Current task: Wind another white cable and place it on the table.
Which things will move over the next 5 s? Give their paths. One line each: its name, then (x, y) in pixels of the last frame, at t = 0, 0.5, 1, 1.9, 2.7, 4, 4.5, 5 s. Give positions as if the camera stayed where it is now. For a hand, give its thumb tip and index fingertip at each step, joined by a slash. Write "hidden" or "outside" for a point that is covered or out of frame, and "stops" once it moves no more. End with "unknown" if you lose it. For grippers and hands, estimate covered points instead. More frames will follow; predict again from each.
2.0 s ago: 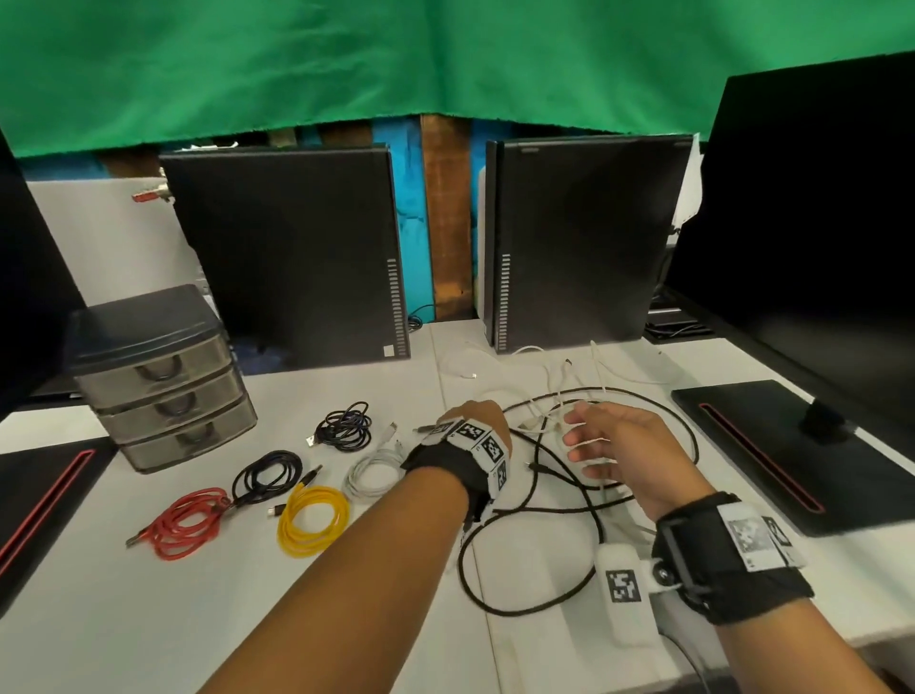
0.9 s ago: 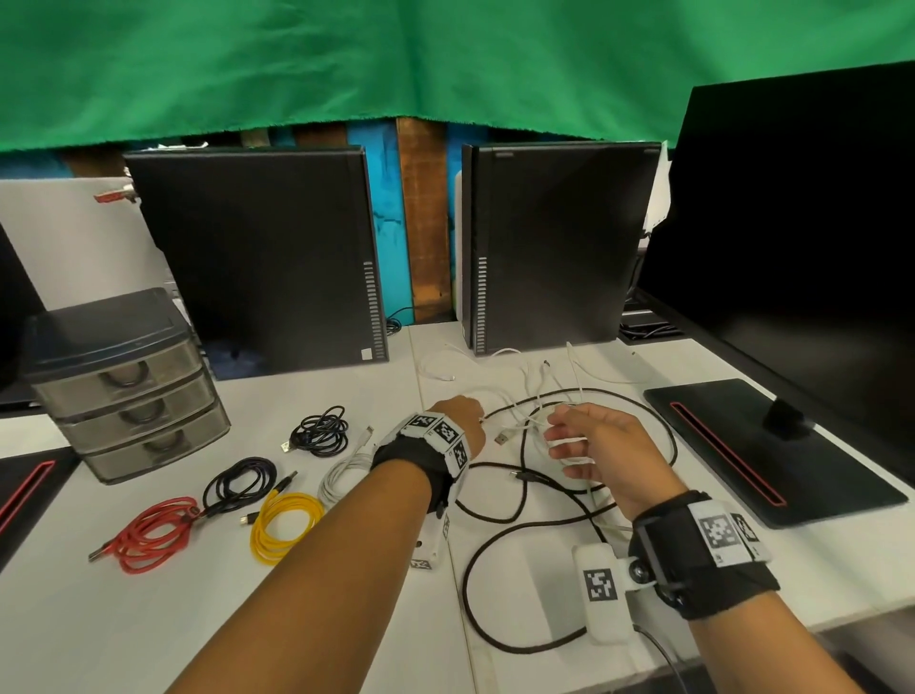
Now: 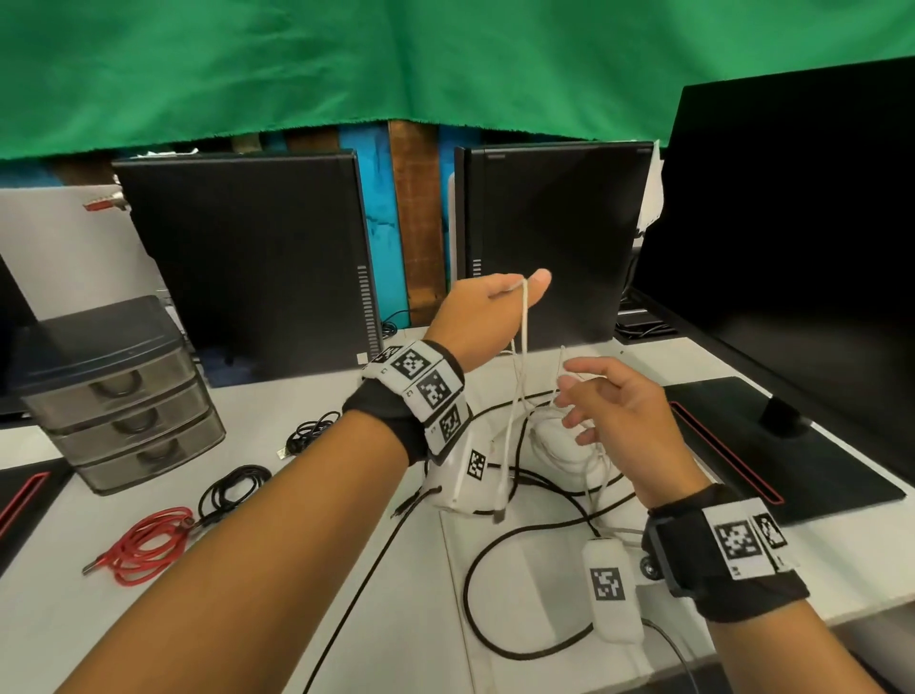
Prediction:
white USB cable: (522, 365) (528, 406) (471, 434) (306, 585) (236, 540) (313, 545) (234, 431) (280, 462)
left hand: (540, 270)/(538, 282) (547, 376)/(515, 331) (445, 455)/(442, 507) (373, 465)/(384, 517) (321, 445)/(363, 462) (366, 489)/(424, 533) (209, 401)/(311, 388) (340, 445)/(366, 475)
right hand: (564, 379)/(561, 366) (519, 408)/(506, 434) (482, 420)/(485, 372) (371, 579)/(383, 596) (326, 614)/(313, 630) (423, 484)/(404, 498) (429, 475)/(398, 467) (414, 509)/(383, 508)

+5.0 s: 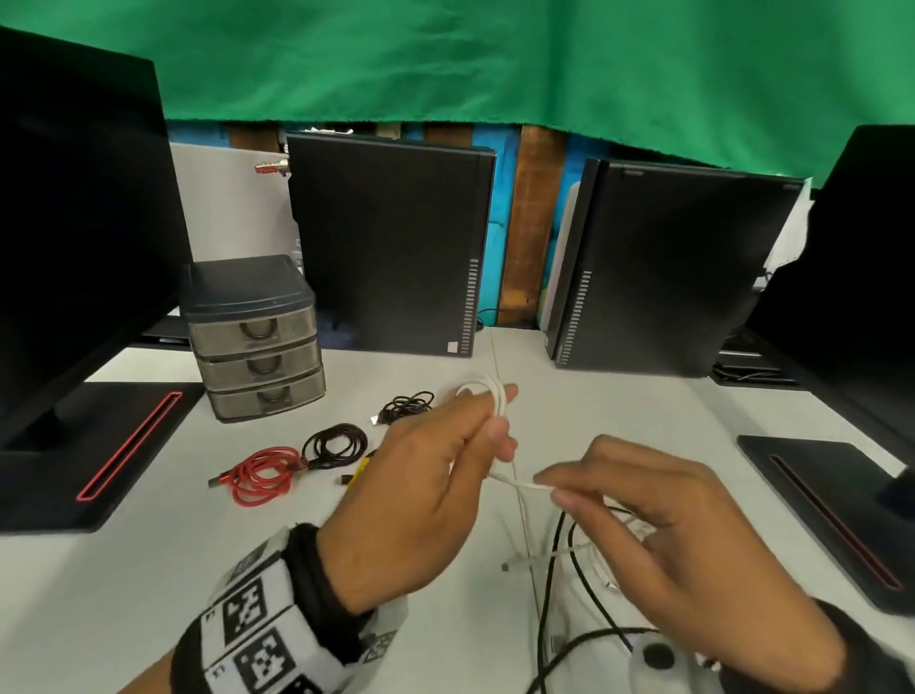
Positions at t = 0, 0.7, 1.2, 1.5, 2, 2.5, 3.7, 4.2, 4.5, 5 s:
white USB cable: (489, 422) (486, 437) (486, 326) (502, 346) (522, 420) (433, 359) (526, 499) (520, 492) (523, 482) (497, 456)
off-white USB cable with orange plug: (603, 565) (635, 574) (610, 468) (624, 412) (648, 429) stops
long black cable: (575, 601) (598, 604) (611, 557) (612, 480) (637, 475) stops
left hand: (497, 420)/(506, 454) (475, 413)/(487, 453) (508, 337)/(535, 378) (495, 342)/(524, 383) (470, 355)/(527, 405) (429, 356)/(464, 392) (501, 425)/(488, 507) (508, 437)/(497, 488) (504, 431)/(491, 483) (478, 413)/(462, 466)
right hand: (560, 495)/(528, 488) (579, 511)/(637, 531) (621, 469)/(626, 465) (616, 384)/(613, 375) (595, 450)/(552, 433) (449, 588)/(427, 586) (594, 474)/(565, 450) (516, 487)/(498, 521) (491, 512)/(517, 455) (492, 493)/(522, 495)

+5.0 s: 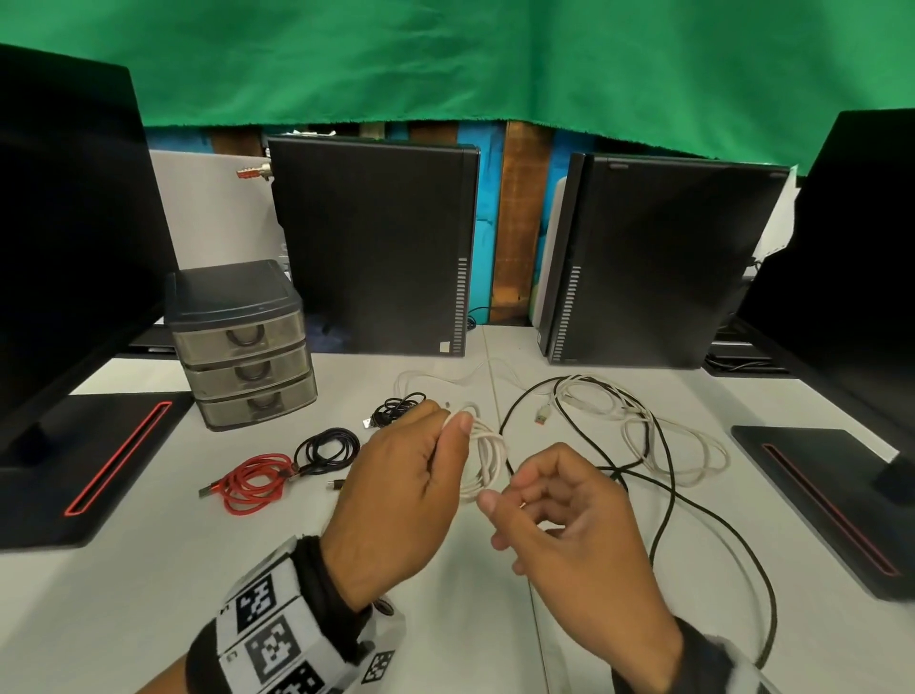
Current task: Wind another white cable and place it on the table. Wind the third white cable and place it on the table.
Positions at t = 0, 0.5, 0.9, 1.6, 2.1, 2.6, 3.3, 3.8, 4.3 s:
white USB cable: (482, 458) (468, 453) (466, 518) hidden hidden hidden (447, 527) stops
off-white USB cable with orange plug: (636, 424) (636, 424) (636, 424) (636, 424) (653, 428) (619, 408) (727, 364) (613, 369) (512, 369)
long black cable: (626, 469) (626, 469) (626, 469) (626, 469) (657, 487) stops
left hand: (463, 414)/(449, 469) (451, 399)/(440, 460) (426, 404)/(440, 403) (546, 468)/(549, 434) (632, 413)/(633, 412) (575, 410)/(558, 396) (682, 272)/(687, 295) (572, 355)/(600, 402) (467, 342)/(482, 378)
right hand: (480, 495)/(510, 495) (484, 478)/(506, 421) (485, 511)/(479, 493) (590, 543)/(561, 535) (662, 483)/(642, 479) (669, 450)/(659, 435) (790, 369)/(789, 330) (616, 413)/(602, 428) (565, 452)/(530, 419)

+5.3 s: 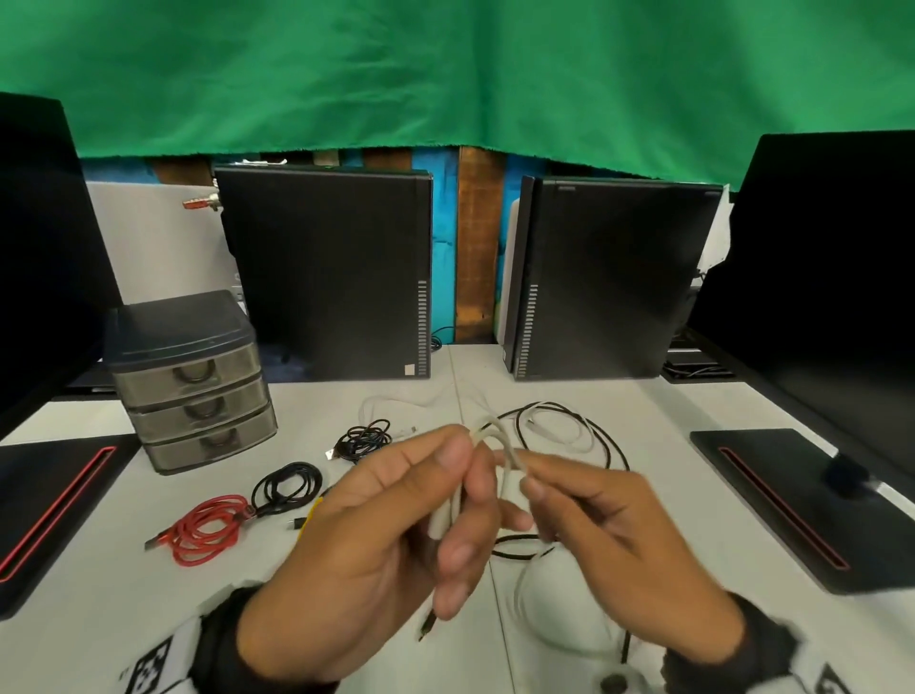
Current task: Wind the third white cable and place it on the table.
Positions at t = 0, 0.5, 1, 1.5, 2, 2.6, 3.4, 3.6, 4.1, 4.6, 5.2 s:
off-white USB cable with orange plug: (489, 455) (430, 463) (489, 484) (410, 450) (477, 521) (362, 435) (432, 534) (410, 461) (395, 444) (462, 533) (483, 605)
left hand: (464, 445)/(482, 512) (460, 472)/(468, 512) (475, 478)/(492, 535) (384, 398)/(438, 396) (469, 507)/(456, 605) (335, 409)/(427, 404) (409, 501)/(476, 552) (365, 420)/(461, 440) (431, 454)/(456, 480) (489, 512)/(484, 581) (494, 555)/(490, 675)
right hand: (527, 488)/(486, 456) (462, 616)/(448, 599) (551, 455)/(527, 440) (446, 566)/(408, 548) (586, 529)/(559, 546) (372, 662)/(325, 653) (518, 504)/(491, 521) (484, 516)/(486, 554) (434, 605)/(407, 548) (460, 622)/(440, 592) (515, 535)/(498, 588)

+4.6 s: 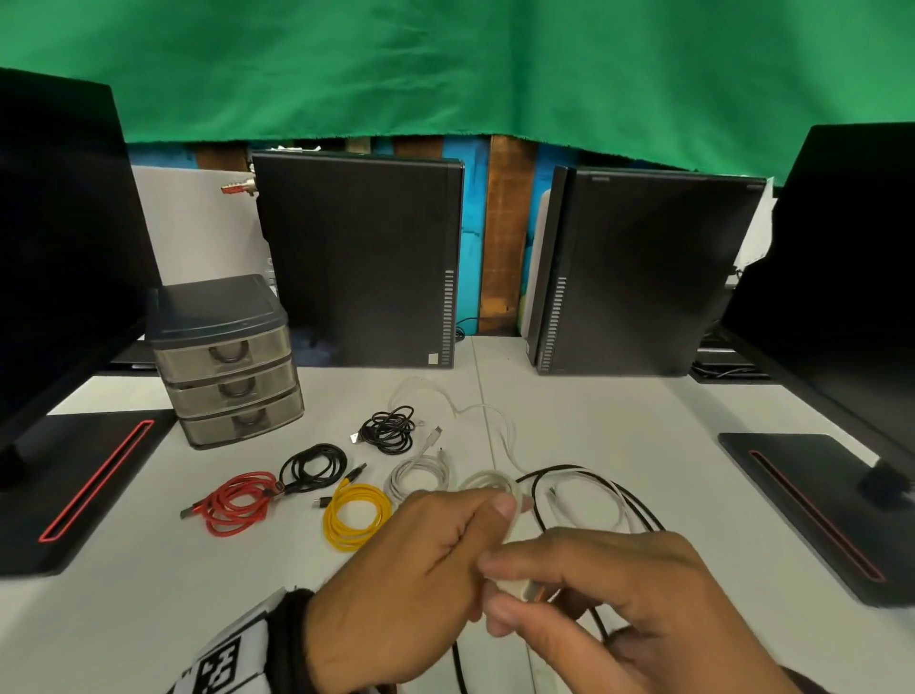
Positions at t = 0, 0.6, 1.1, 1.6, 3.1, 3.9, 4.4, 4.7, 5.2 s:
off-white USB cable with orange plug: (496, 515) (521, 583) (529, 526) (502, 511) (515, 517) (523, 528) (527, 495) (522, 478) (507, 473)
left hand: (519, 498)/(510, 566) (531, 537)/(520, 654) (516, 494)/(529, 583) (469, 429)/(501, 497) (497, 473)/(525, 484) (555, 531)/(559, 521) (545, 525)/(524, 461) (514, 501)/(516, 463) (488, 454)/(521, 425)
right hand: (492, 601)/(472, 571) (553, 518)/(529, 572) (554, 531)/(511, 527) (509, 508)/(489, 512) (553, 492)/(529, 455) (531, 497)/(508, 494) (565, 473)/(552, 425) (549, 479)/(555, 415) (572, 449)/(551, 412)

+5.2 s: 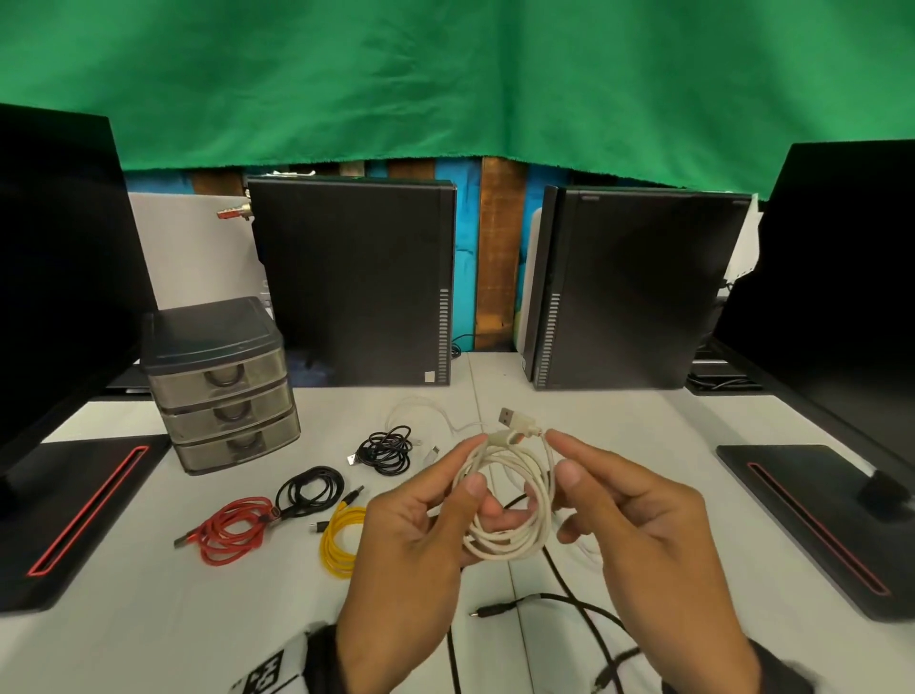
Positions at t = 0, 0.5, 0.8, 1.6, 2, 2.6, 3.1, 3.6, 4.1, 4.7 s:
off-white USB cable with orange plug: (505, 497) (526, 509) (505, 500) (468, 484) (465, 496) (496, 524) (505, 526) (480, 533) (500, 559) (477, 495)
left hand: (485, 478)/(517, 448) (504, 504)/(512, 449) (481, 479)/(511, 468) (438, 457)/(462, 429) (446, 466)/(467, 441) (484, 489)/(515, 460) (479, 485)/(513, 461) (448, 477)/(484, 462) (474, 502)/(513, 512) (386, 389)/(386, 369)
right hand: (568, 471)/(547, 434) (577, 479)/(542, 446) (567, 483)/(534, 453) (542, 535)/(498, 483) (520, 523)/(502, 487) (535, 562)/(503, 523) (494, 547)/(538, 443) (486, 545)/(508, 450) (506, 536)/(493, 502) (496, 462)/(485, 474)

